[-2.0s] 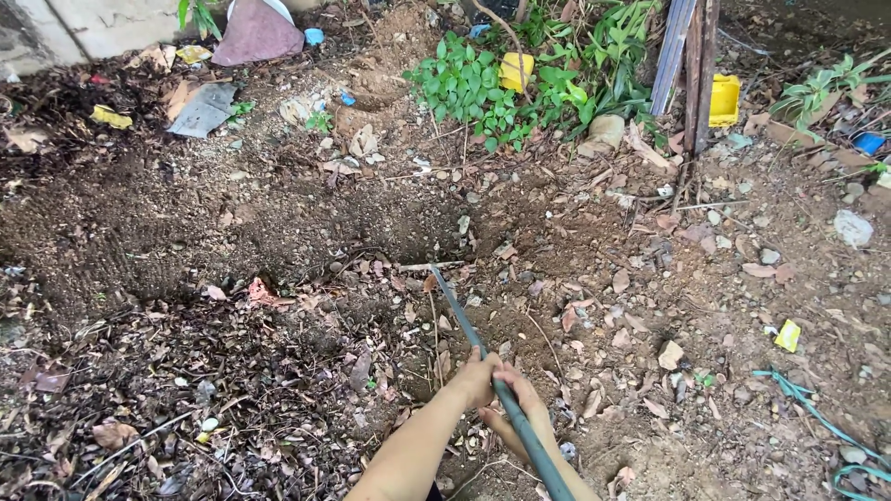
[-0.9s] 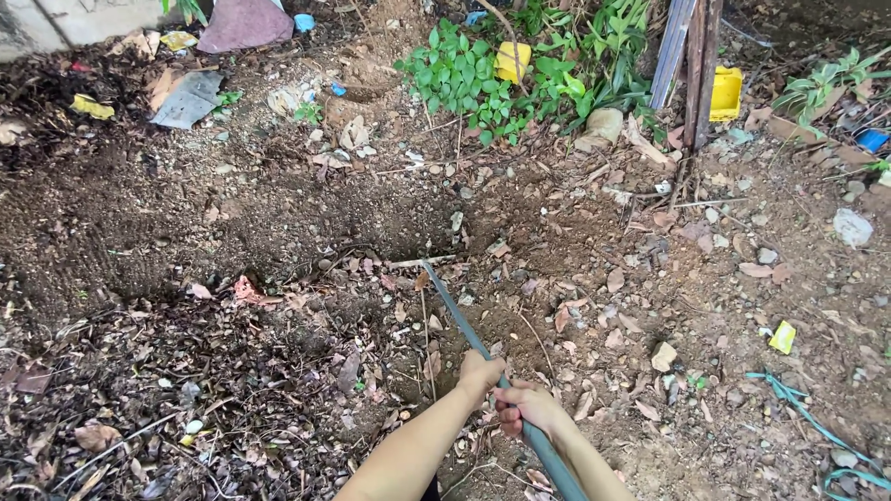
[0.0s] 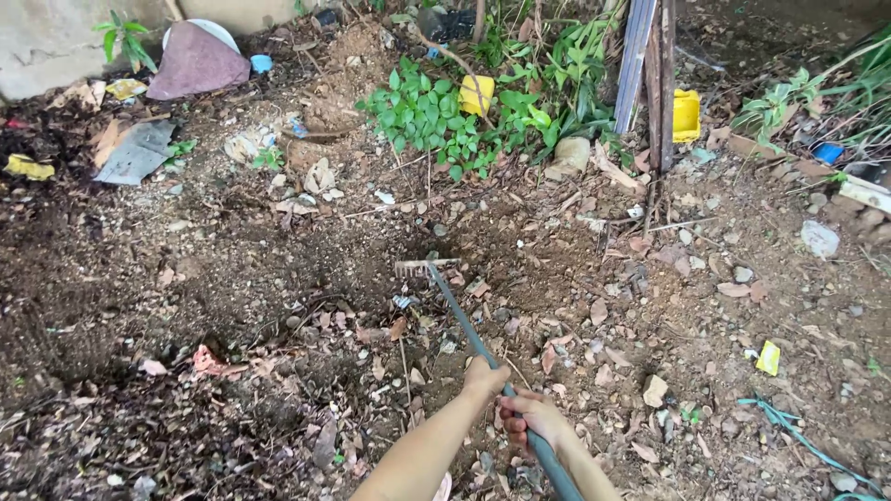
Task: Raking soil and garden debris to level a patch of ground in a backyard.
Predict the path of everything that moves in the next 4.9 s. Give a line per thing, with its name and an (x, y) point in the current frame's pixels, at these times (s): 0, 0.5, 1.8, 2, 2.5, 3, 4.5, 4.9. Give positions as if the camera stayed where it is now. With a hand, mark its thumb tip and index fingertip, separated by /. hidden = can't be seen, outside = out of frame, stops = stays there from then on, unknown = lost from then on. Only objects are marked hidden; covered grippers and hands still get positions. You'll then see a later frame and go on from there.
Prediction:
rake with gray-green handle: (483, 352) (478, 341) (481, 425) (481, 444) (492, 476) (492, 466) (326, 308) (328, 295)
left hand: (507, 369)/(497, 371) (502, 365)/(488, 348) (516, 456)/(502, 433) (522, 479)/(507, 464) outside/(508, 458) (537, 486)/(528, 472) (367, 322)/(354, 319) (353, 312)/(353, 302)
right hand: (505, 399)/(507, 398) (504, 386)/(506, 401) (517, 498)/outside outside outside outside (341, 352)/(343, 354) (345, 338)/(347, 340)

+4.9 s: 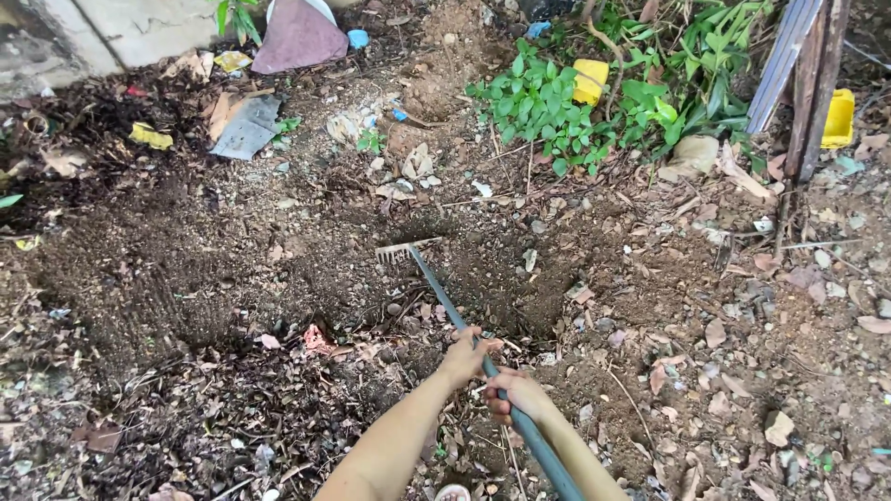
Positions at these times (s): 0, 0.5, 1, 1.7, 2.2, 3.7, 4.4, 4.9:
rake with gray-green handle: (461, 326) (457, 348) (461, 398) (460, 452) (467, 493) outside outside outside
left hand: (484, 345)/(479, 331) (475, 396)/(492, 369) (481, 447)/(494, 423) outside/(500, 476) outside outside outside outside
right hand: (489, 380)/(491, 383) (490, 401)/(491, 415) (498, 466)/(501, 486) outside outside outside outside outside

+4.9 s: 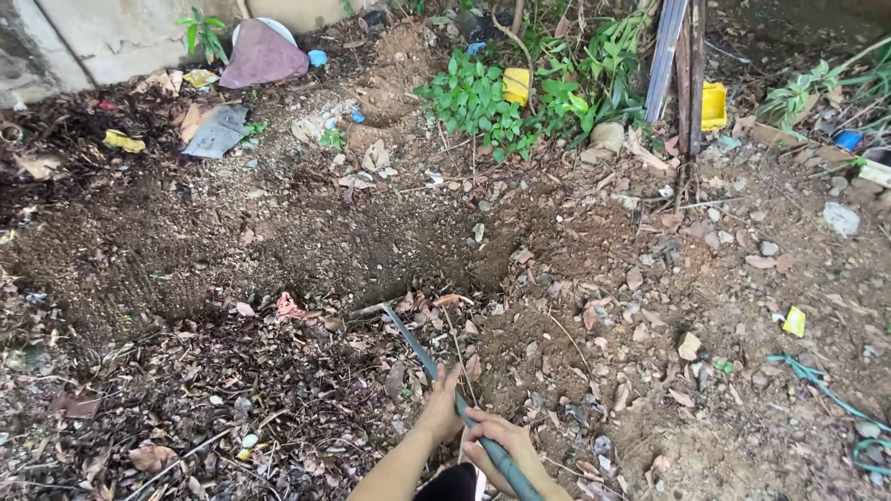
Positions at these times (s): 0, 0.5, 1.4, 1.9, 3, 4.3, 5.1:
rake with gray-green handle: (434, 373) (464, 336) (539, 270) (561, 256) (550, 186) (517, 184) (509, 191)
left hand: (468, 416)/(457, 363) (477, 356)/(451, 319) (471, 286)/(475, 282) (492, 271)/(499, 266) (544, 206)/(545, 203) (508, 186)/(495, 193) (519, 223)/(523, 220)
right hand: (469, 447)/(470, 442) (490, 354)/(488, 350) (510, 246)/(520, 257) (544, 232)/(554, 242) (598, 183)/(597, 186) (554, 188)/(563, 194) (545, 201)/(550, 209)

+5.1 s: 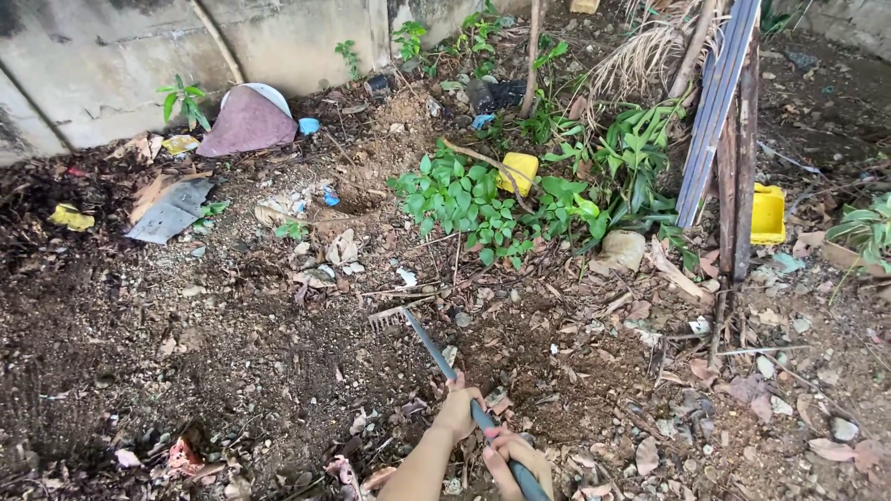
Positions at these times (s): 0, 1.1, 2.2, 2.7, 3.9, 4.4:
rake with gray-green handle: (455, 383) (425, 457) outside outside outside (498, 442)
left hand: (476, 413)/(482, 409) (440, 498)/(450, 494) outside outside outside (509, 463)/(515, 451)
right hand: (488, 451)/(497, 467) outside outside outside outside outside/(513, 489)

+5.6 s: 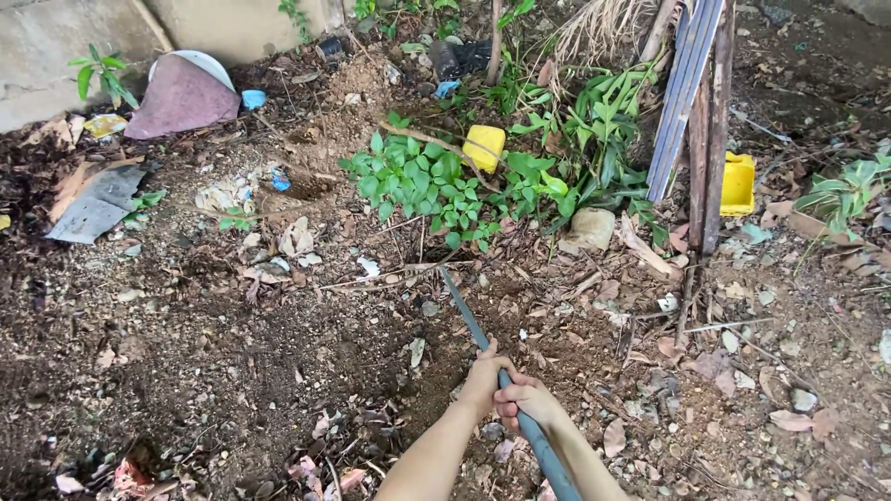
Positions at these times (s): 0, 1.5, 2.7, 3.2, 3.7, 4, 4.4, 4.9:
rake with gray-green handle: (489, 352) (478, 394) (453, 474) outside outside outside outside outside
left hand: (506, 364)/(513, 368) (501, 424)/(496, 396) outside outside outside outside outside outside
right hand: (496, 393)/(502, 388) (497, 435)/(497, 451) outside outside outside outside outside outside

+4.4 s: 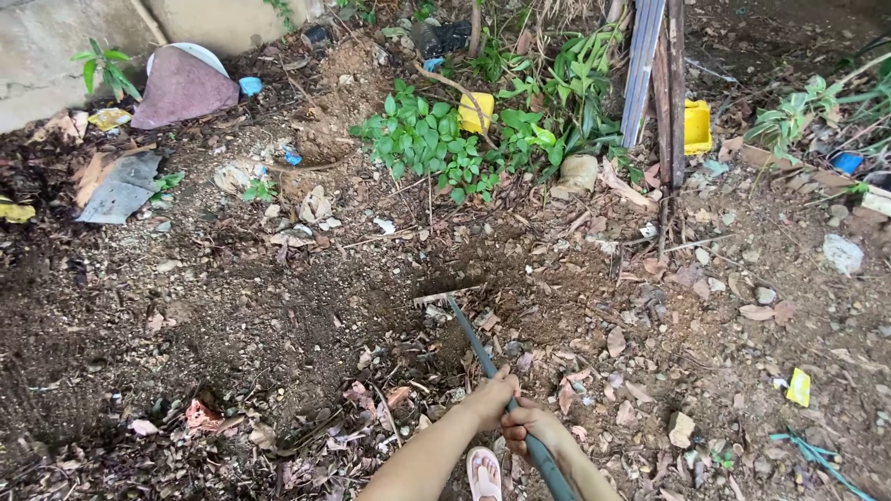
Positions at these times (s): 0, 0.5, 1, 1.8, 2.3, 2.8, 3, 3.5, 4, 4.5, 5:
rake with gray-green handle: (490, 370) (501, 320) (497, 280) (493, 238) (490, 242) (487, 256) (486, 263) (483, 286) (481, 309) (476, 330) (469, 361)
left hand: (506, 412)/(512, 395) (516, 358)/(521, 341) (515, 315)/(516, 296) (506, 259)/(506, 252) (505, 267)/(506, 260) (503, 289)/(505, 278) (505, 288)/(505, 287) (505, 311)/(503, 313) (503, 324)/(502, 334) (496, 355)/(497, 358) (492, 379)/(492, 389)
right hand: (504, 417)/(510, 413) (521, 360)/(523, 360) (517, 313)/(516, 310) (507, 260)/(507, 258) (511, 260)/(511, 267) (510, 276)/(511, 283) (509, 284)/(511, 291) (505, 310)/(509, 320) (504, 334)/(505, 344) (497, 360)/(500, 371) (490, 395)/(491, 409)

